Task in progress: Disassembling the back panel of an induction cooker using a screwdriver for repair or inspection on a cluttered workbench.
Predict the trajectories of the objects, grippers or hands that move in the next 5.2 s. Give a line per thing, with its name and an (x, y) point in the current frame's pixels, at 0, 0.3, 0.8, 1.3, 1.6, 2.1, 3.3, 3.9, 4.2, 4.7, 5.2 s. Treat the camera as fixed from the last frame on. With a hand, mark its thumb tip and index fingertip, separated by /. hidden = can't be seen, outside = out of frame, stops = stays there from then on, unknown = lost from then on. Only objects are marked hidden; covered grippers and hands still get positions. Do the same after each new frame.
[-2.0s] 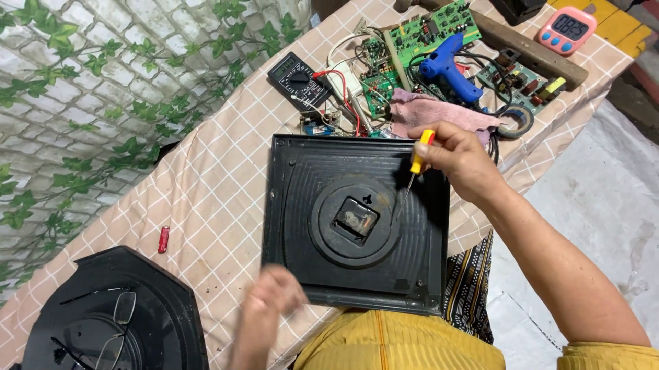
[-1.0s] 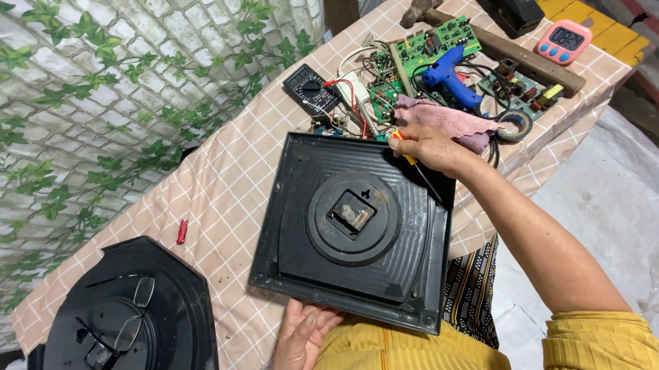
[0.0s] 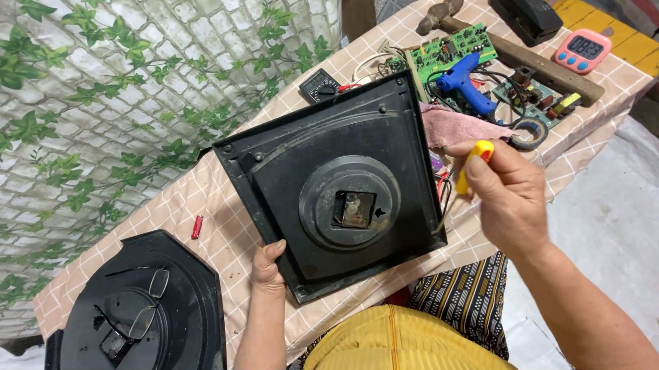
yellow and red screwdriver: (463, 183) (399, 187) (364, 187) (366, 187) (366, 187) (363, 188) (344, 174) (340, 173) stops
square black plastic panel: (338, 195) (338, 195) (337, 198) (339, 201) (338, 200) (342, 204) (357, 208) stops
left hand: (285, 248)/(285, 224) (285, 248)/(284, 225) (289, 254)/(289, 226) (291, 256)/(289, 230) (290, 256)/(288, 230) (293, 254)/(291, 233) (364, 251)/(311, 192) (367, 246)/(314, 190) (367, 245)/(317, 187) (367, 245)/(334, 187) (368, 249)/(347, 175)
right hand: (471, 157)/(453, 144) (403, 170)/(411, 140) (368, 177)/(367, 155) (368, 171)/(364, 151) (367, 172)/(365, 151) (366, 174)/(358, 151) (344, 156)/(336, 149) (335, 152)/(329, 152) (332, 154)/(333, 158) (329, 157)/(337, 160) (329, 158)/(338, 160)

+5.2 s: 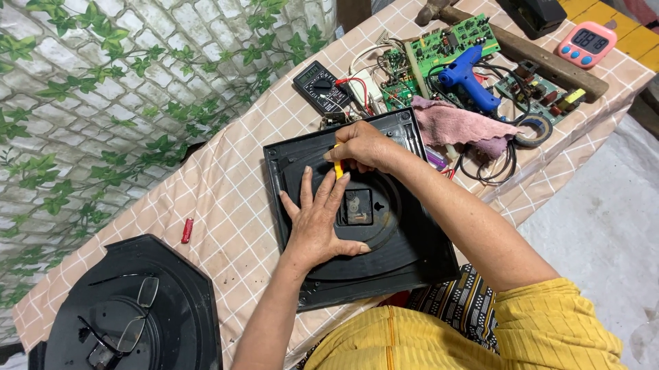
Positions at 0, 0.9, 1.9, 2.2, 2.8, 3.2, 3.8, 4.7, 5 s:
right hand: (327, 157)/(337, 159) (328, 148)/(329, 154) (321, 153)/(335, 156) (324, 143)/(326, 148) (329, 148)/(332, 155) (328, 149)/(333, 156) (325, 151)/(336, 156) (331, 147)/(331, 154) (330, 147)/(331, 155)

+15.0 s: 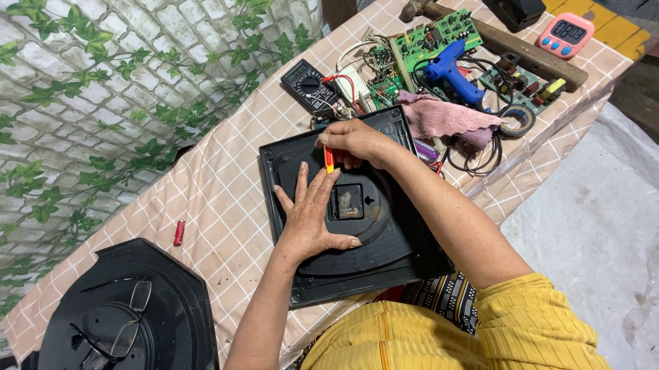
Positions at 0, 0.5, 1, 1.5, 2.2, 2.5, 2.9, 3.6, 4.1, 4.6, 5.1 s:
yellow and red screwdriver: (329, 164) (329, 164) (330, 165) (330, 165) (330, 165) (331, 165) (347, 144) (499, 120) (502, 254) (482, 240) (504, 272)
left hand: (362, 246)/(337, 171) (362, 247)/(337, 172) (362, 247)/(337, 172) (362, 247)/(336, 171) (361, 243)/(336, 167) (361, 243)/(332, 165) (361, 244)/(321, 163) (360, 247)/(334, 172) stops
right hand: (318, 138)/(322, 150) (319, 143)/(322, 151) (317, 144)/(324, 153) (317, 146)/(326, 154) (317, 148)/(328, 155) (316, 148)/(328, 154) (343, 112)/(350, 124) (511, 73)/(501, 93) (494, 212)/(478, 229) (471, 217)/(461, 220) (497, 239)/(484, 239)

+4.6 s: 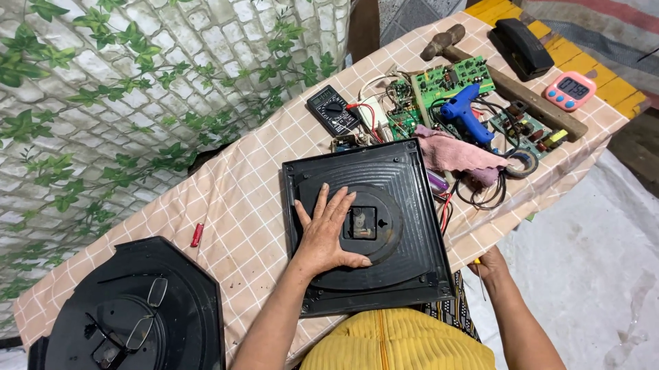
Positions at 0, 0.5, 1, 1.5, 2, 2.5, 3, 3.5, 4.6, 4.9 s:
yellow and red screwdriver: (479, 268) (498, 302) (506, 314) (508, 321) (487, 328) (492, 287) (498, 229) hidden (351, 252) (351, 250)
left hand: (372, 266)/(354, 195) (370, 266)/(353, 193) (371, 267)/(353, 194) (370, 266)/(352, 195) (371, 267)/(353, 195) (371, 267)/(353, 195) (371, 268)/(351, 193) (373, 261)/(351, 195) (346, 243)/(352, 195) (356, 254)/(349, 209)
right hand: (470, 245)/(459, 247) (493, 269)/(481, 268) (488, 282)/(492, 288) (500, 270)/(500, 277) (471, 284)/(471, 287) (482, 307)/(501, 324) (499, 195)/(490, 196) (370, 245)/(367, 234) (341, 283)/(341, 259) (342, 283)/(344, 265)

